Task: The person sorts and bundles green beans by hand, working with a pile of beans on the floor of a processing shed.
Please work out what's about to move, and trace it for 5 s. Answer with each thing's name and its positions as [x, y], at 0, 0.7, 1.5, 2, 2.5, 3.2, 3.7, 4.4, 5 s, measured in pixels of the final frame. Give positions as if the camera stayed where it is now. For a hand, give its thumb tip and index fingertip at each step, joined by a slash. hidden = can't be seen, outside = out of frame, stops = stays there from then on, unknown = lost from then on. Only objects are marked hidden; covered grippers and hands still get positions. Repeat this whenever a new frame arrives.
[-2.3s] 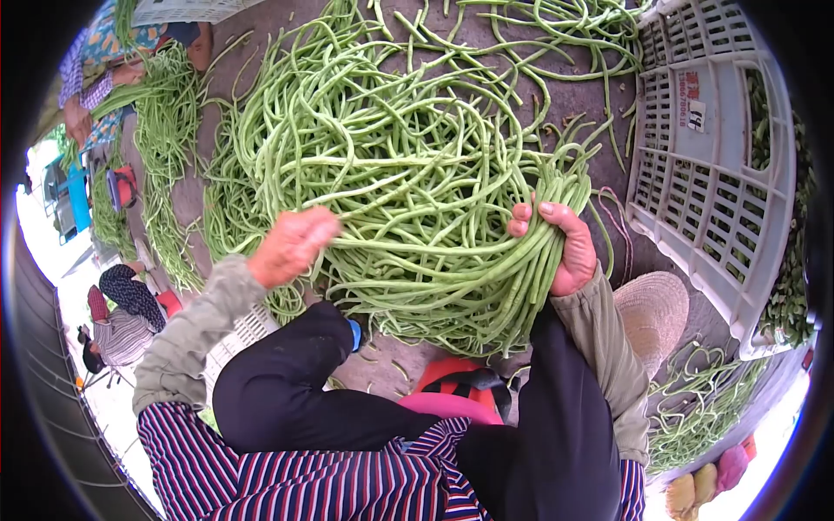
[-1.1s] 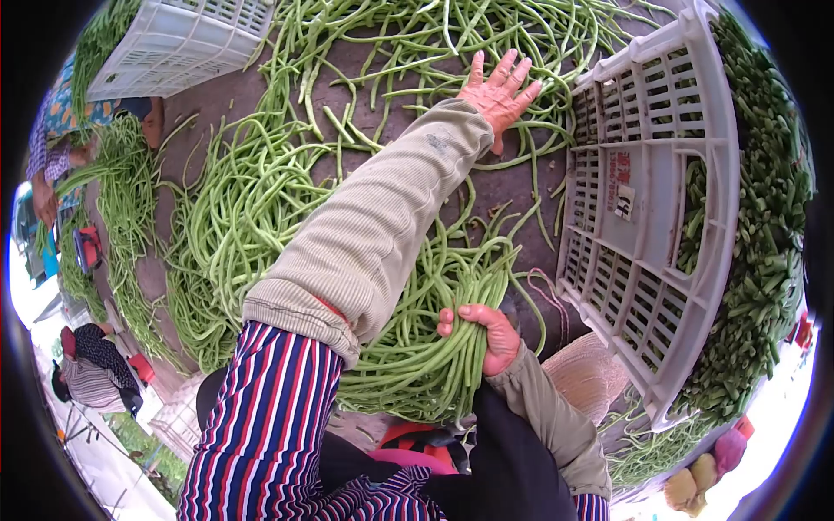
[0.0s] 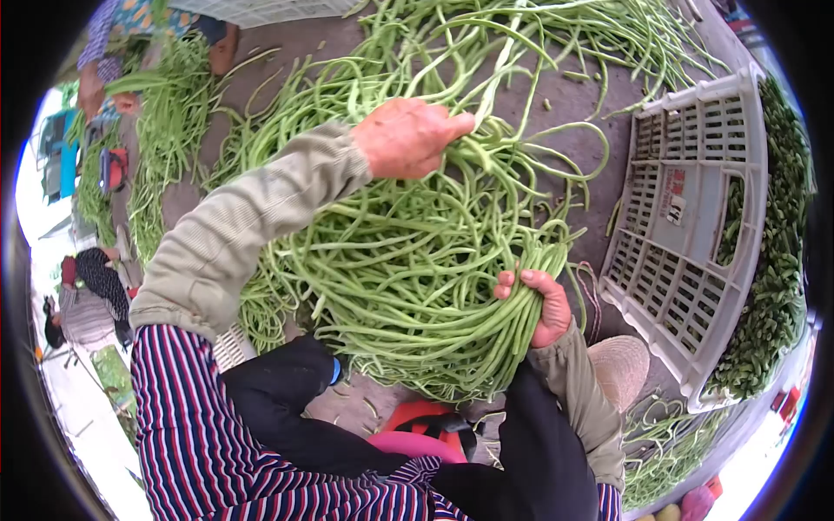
bundle of long green beans: [502, 326] [474, 339] [478, 335] [482, 333] [484, 336] [476, 334] [483, 333] [472, 344] [462, 354]
handful of loose green beans: [476, 137] [335, 304] hidden hidden hidden hidden hidden hidden hidden
single long green bean: hidden hidden [412, 187] [389, 226] [214, 260] [280, 263] [338, 234] [433, 335] [445, 339]
left hand: [434, 152]/[454, 128] [286, 328]/[297, 321] [412, 232]/[398, 225] [447, 111]/[454, 124] [70, 200]/[80, 207] [269, 267]/[274, 253] [330, 244]/[325, 239] [452, 307]/[453, 308] [443, 336]/[442, 333]
right hand: [529, 273]/[515, 274] [501, 283]/[489, 282] [510, 283]/[498, 276] [514, 282]/[502, 274] [515, 281]/[501, 282] [508, 276]/[496, 270] [512, 277]/[499, 273] [480, 283]/[462, 282] [471, 295]/[464, 276]

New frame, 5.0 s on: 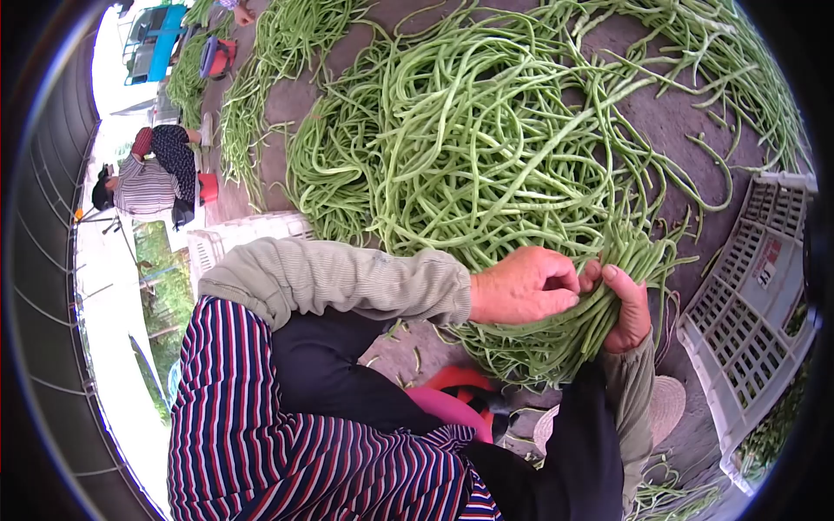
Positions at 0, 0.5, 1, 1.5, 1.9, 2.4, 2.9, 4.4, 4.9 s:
bundle of long green beans: [573, 328] [573, 314] [581, 311] [590, 308] [597, 311] [588, 321] [592, 311] [605, 304] [604, 315]
single long green bean: hidden [471, 122] [475, 101] [585, 152] [594, 262] [586, 296] [492, 285] hidden hidden
single long green bean: hidden hidden hidden hidden hidden hidden hidden [600, 236] [631, 277]
left hand: [571, 302]/[569, 299] [477, 92]/[473, 86] [503, 49]/[516, 60] [572, 164]/[578, 182] [593, 271]/[607, 245] [577, 296]/[614, 260] [390, 262]/[387, 270] [624, 222]/[621, 210] [636, 280]/[657, 261]
right hand: [607, 272]/[601, 253] [616, 266]/[609, 250] [623, 265]/[613, 248] [635, 264]/[620, 260] [643, 261]/[617, 240] [638, 259]/[623, 257] [673, 274]/[663, 249] [658, 264]/[643, 253] [653, 263]/[640, 246]

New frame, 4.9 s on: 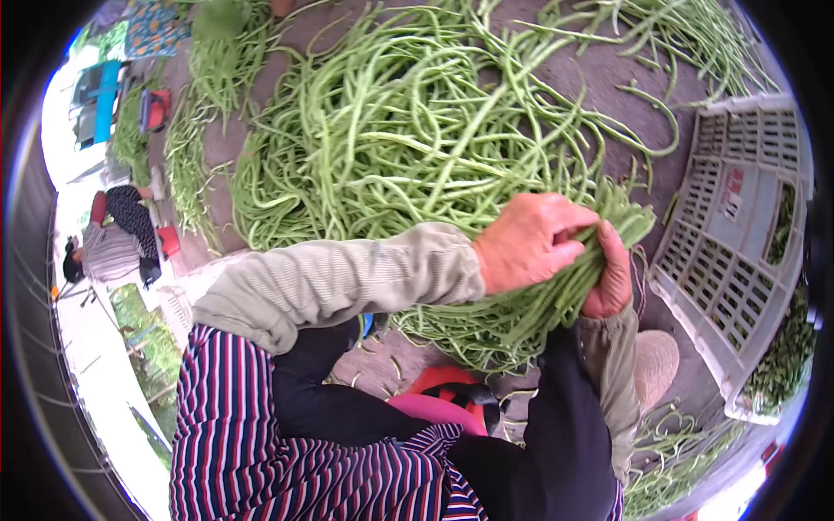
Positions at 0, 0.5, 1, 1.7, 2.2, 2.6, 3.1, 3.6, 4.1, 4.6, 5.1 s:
bundle of long green beans: [554, 289] [558, 290] [569, 277] [565, 276] [575, 277] [571, 277] [571, 279] [562, 283] [546, 292] [544, 297] [539, 300]
single long green bean: [573, 245] [554, 259] hidden hidden hidden hidden hidden hidden hidden hidden hidden
single long green bean: hidden hidden [423, 68] [433, 88] [452, 96] [448, 195] [267, 124] [217, 177] [531, 251] [550, 262] hidden
left hand: [578, 248]/[597, 222] [542, 270]/[561, 233] [412, 69]/[409, 63] [421, 95]/[425, 95] [431, 113]/[435, 107] [388, 280]/[434, 283] [119, 145]/[129, 139] [171, 170]/[184, 162] [554, 223]/[561, 217] [559, 239]/[561, 217] [464, 187]/[476, 186]
right hand: [596, 225]/[579, 210] [606, 229]/[596, 221] [641, 229]/[627, 209] [639, 229]/[624, 217] [634, 227]/[618, 212] [634, 229]/[616, 226] [634, 228]/[619, 225] [620, 225]/[606, 216] [566, 239]/[555, 212] [569, 253]/[561, 217] [578, 253]/[564, 226]

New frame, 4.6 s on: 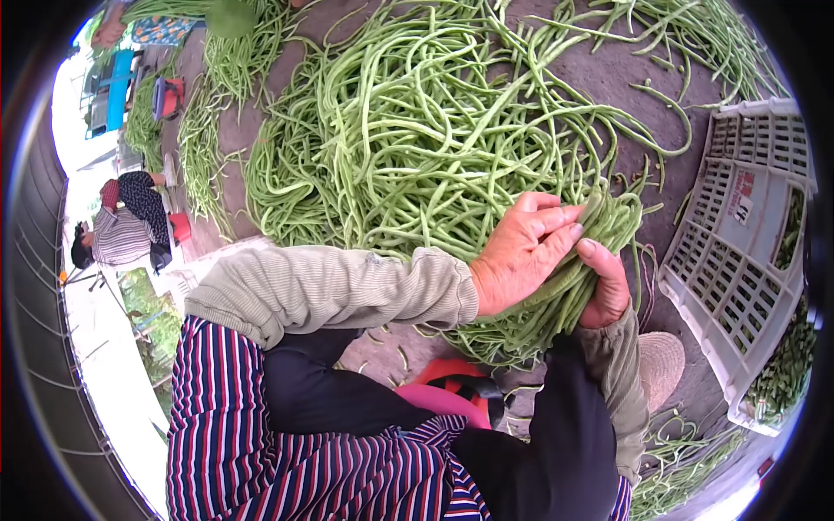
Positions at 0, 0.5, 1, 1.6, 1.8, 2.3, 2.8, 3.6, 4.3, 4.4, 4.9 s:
bundle of long green beans: [554, 289] [549, 292] [549, 284] [568, 279] [567, 284] [562, 296] [563, 296] [570, 292] [572, 283] stops
single long green bean: hidden [505, 106] [516, 127] [576, 236] [571, 246] [564, 268] [522, 266] hidden hidden hidden hidden
single long green bean: hidden hidden hidden hidden hidden hidden hidden [542, 128] [429, 226] [422, 228] [399, 147]
left hand: [570, 231]/[573, 210] [477, 177]/[490, 176] [516, 137]/[523, 139] [556, 261]/[589, 212] [546, 268]/[582, 209] [534, 288]/[578, 227] [481, 261]/[491, 265] [543, 148]/[531, 156] [340, 271]/[327, 268] [336, 270]/[326, 269] [350, 173]/[378, 150]
right hand: [580, 246]/[572, 210] [588, 246]/[576, 219] [592, 238]/[579, 210] [595, 225]/[583, 210] [590, 229]/[580, 210] [600, 230]/[587, 219] [616, 249]/[602, 226] [620, 240]/[607, 224] [617, 230]/[603, 226] stops

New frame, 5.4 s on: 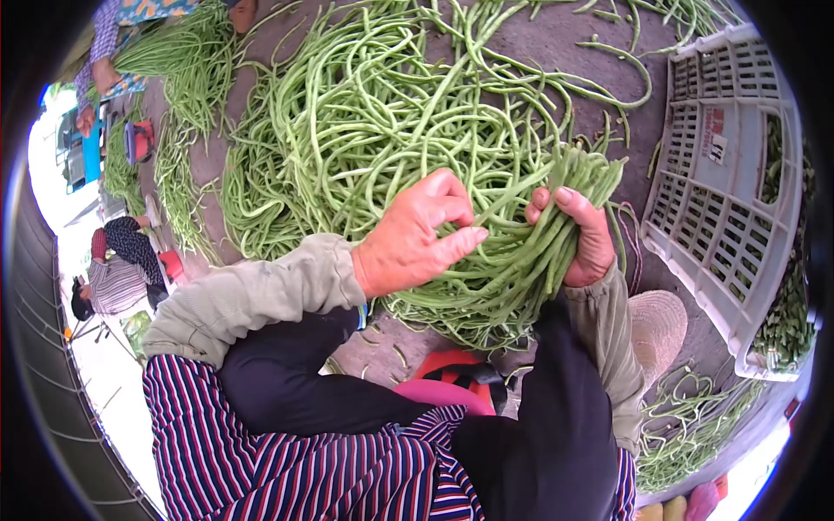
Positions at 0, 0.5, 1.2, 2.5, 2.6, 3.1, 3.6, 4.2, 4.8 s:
bundle of long green beans: [528, 258] [538, 256] [520, 263] [532, 255] [529, 254] [531, 255] [508, 254] [453, 248] [459, 248]
single long green bean: [493, 211] [534, 214] [502, 239] hidden hidden hidden hidden hidden hidden
single long green bean: hidden hidden hidden [186, 117] [183, 124] [336, 174] [371, 169] [416, 234] [416, 229]
left hand: [479, 240]/[467, 234] [512, 246]/[511, 220] [475, 246]/[471, 231] [173, 76]/[184, 72] [173, 88]/[187, 84] [339, 166]/[347, 173] [376, 171]/[379, 175] [451, 191]/[456, 185] [403, 170]/[406, 163]
right hand: [564, 190]/[547, 194] [561, 190]/[548, 184] [557, 191]/[543, 185] [578, 190]/[561, 179] [577, 190]/[560, 178] [576, 187]/[557, 178] [510, 211]/[508, 178] [430, 298]/[421, 214] [441, 275]/[432, 216]

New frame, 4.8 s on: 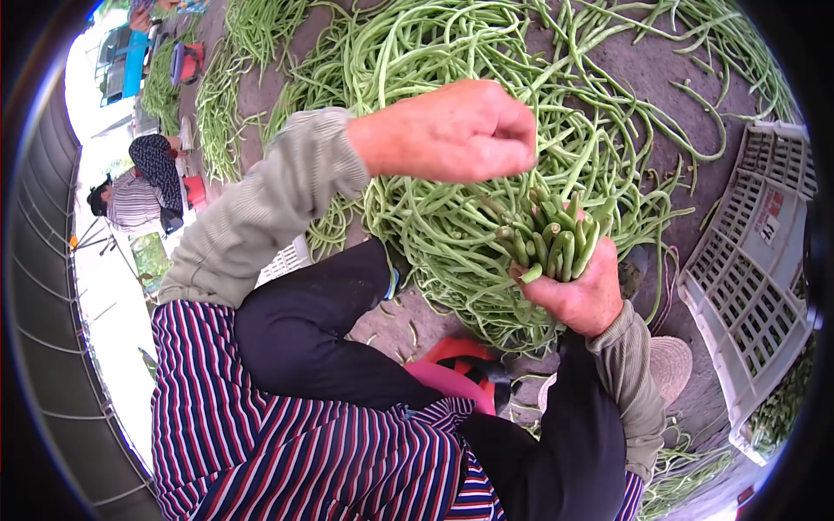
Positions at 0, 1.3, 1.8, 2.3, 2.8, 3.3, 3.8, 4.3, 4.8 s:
bundle of long green beans: [547, 254] [581, 282] [591, 280] [579, 268] [582, 261] [599, 216] [565, 257] [557, 278] [570, 278]
single long green bean: [508, 221] [562, 217] [560, 217] [567, 226] [579, 215] hidden hidden hidden hidden
left hand: [514, 157]/[515, 151] [521, 201]/[573, 176] [539, 224]/[547, 210] [552, 242]/[572, 215] [554, 243]/[584, 202] [547, 273]/[566, 206] [513, 275]/[567, 186] [484, 265]/[546, 225] [413, 103]/[417, 96]
right hand: [522, 276]/[527, 213] [607, 260]/[577, 209] [617, 264]/[571, 195] [597, 239]/[580, 202] [583, 234]/[593, 189] [566, 236]/[585, 189] [568, 222]/[590, 182] [586, 241]/[580, 213] [617, 234]/[608, 206]

